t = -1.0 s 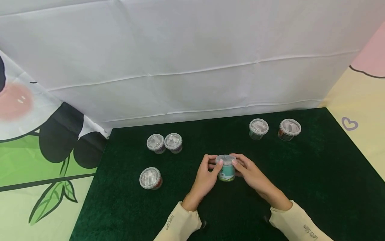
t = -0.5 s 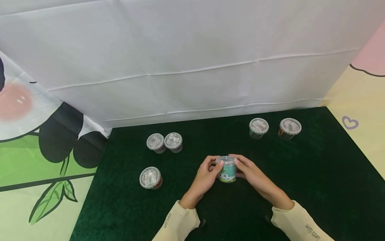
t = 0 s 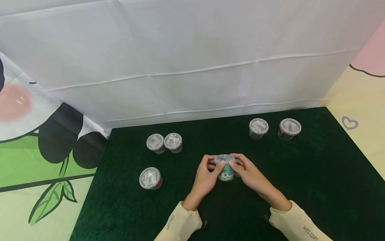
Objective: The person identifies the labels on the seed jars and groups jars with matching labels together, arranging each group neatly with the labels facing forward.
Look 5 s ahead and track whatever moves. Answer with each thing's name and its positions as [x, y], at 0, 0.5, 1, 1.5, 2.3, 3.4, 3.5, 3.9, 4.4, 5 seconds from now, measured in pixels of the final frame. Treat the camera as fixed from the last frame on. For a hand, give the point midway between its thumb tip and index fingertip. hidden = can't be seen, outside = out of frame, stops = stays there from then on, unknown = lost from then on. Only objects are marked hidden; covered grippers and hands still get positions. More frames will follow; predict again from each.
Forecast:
seed jar with teal label: [226, 167] [226, 167] [225, 167] [223, 153] [217, 138] stops
left hand: [214, 158] [214, 158] [214, 157] [213, 147] [207, 134] [204, 135] [203, 135] [207, 136] [227, 142] [239, 141]
right hand: [225, 158] [225, 157] [224, 157] [222, 147] [216, 134] [216, 134] [218, 134] [229, 137] [243, 141] [257, 141]

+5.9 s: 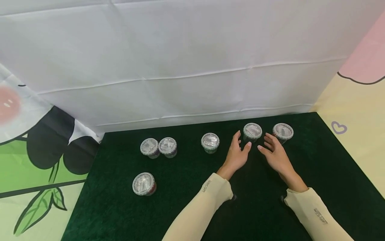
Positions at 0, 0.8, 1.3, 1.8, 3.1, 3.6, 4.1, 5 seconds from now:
seed jar with teal label: [252, 133] [253, 133] [255, 134] [253, 141] [236, 163] [229, 169] [224, 172] [221, 170]
left hand: [239, 136] [241, 131] [245, 133] [245, 140] [225, 155] [217, 160] [214, 163] [211, 161]
right hand: [257, 139] [253, 133] [253, 133] [252, 138] [234, 156] [226, 162] [221, 164] [220, 161]

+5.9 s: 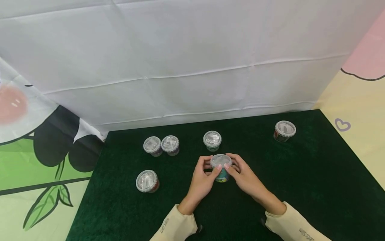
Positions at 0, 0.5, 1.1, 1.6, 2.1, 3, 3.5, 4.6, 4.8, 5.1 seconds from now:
seed jar with teal label: [221, 168] [222, 168] [218, 167] [219, 169] [219, 169] [221, 168] [222, 168] [235, 145] [234, 142] [234, 140]
left hand: [211, 160] [210, 159] [207, 159] [208, 160] [208, 159] [209, 159] [213, 159] [227, 143] [226, 140] [225, 139]
right hand: [221, 159] [221, 157] [219, 158] [218, 159] [218, 158] [220, 157] [221, 157] [233, 142] [232, 139] [231, 136]

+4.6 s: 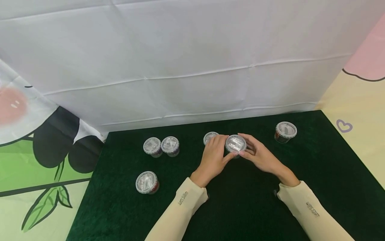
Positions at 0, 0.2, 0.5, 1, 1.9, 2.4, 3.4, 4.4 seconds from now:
seed jar with teal label: [235, 146] [235, 143] [234, 141] stops
left hand: [227, 144] [227, 141] [225, 140] [224, 138] [225, 137] [234, 142] [253, 143] [267, 136]
right hand: [234, 143] [233, 140] [231, 137] [230, 136] [230, 135] [240, 140] [272, 146] [289, 135]

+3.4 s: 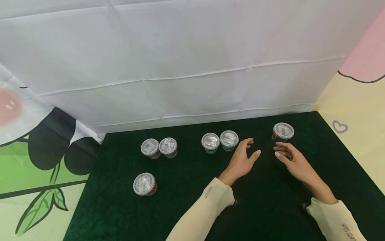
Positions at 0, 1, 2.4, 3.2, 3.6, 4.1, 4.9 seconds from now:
seed jar with red label: [282, 133] [282, 133] [279, 136] [264, 149] [256, 155] [244, 161] [231, 167]
left hand: [251, 144] [264, 137] [268, 136] [253, 143] [244, 149] [233, 155] [220, 161]
right hand: [269, 147] [286, 136] [277, 133] [261, 143] [252, 149] [241, 155] [228, 161]

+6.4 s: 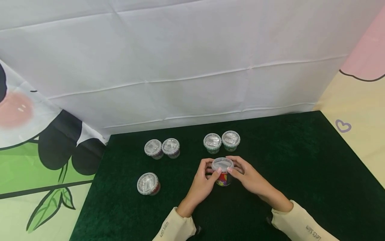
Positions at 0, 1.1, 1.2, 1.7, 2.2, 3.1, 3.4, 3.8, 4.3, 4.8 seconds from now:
seed jar with red label: [223, 171] [221, 170] [221, 171] [221, 173] [219, 170] [220, 173] [218, 171] [219, 172] [218, 174] [213, 174]
left hand: [213, 164] [212, 163] [212, 163] [210, 162] [209, 162] [210, 163] [209, 162] [209, 164] [207, 164] [203, 166]
right hand: [221, 162] [220, 162] [220, 161] [221, 160] [219, 161] [219, 161] [219, 160] [218, 162] [217, 161] [211, 165]

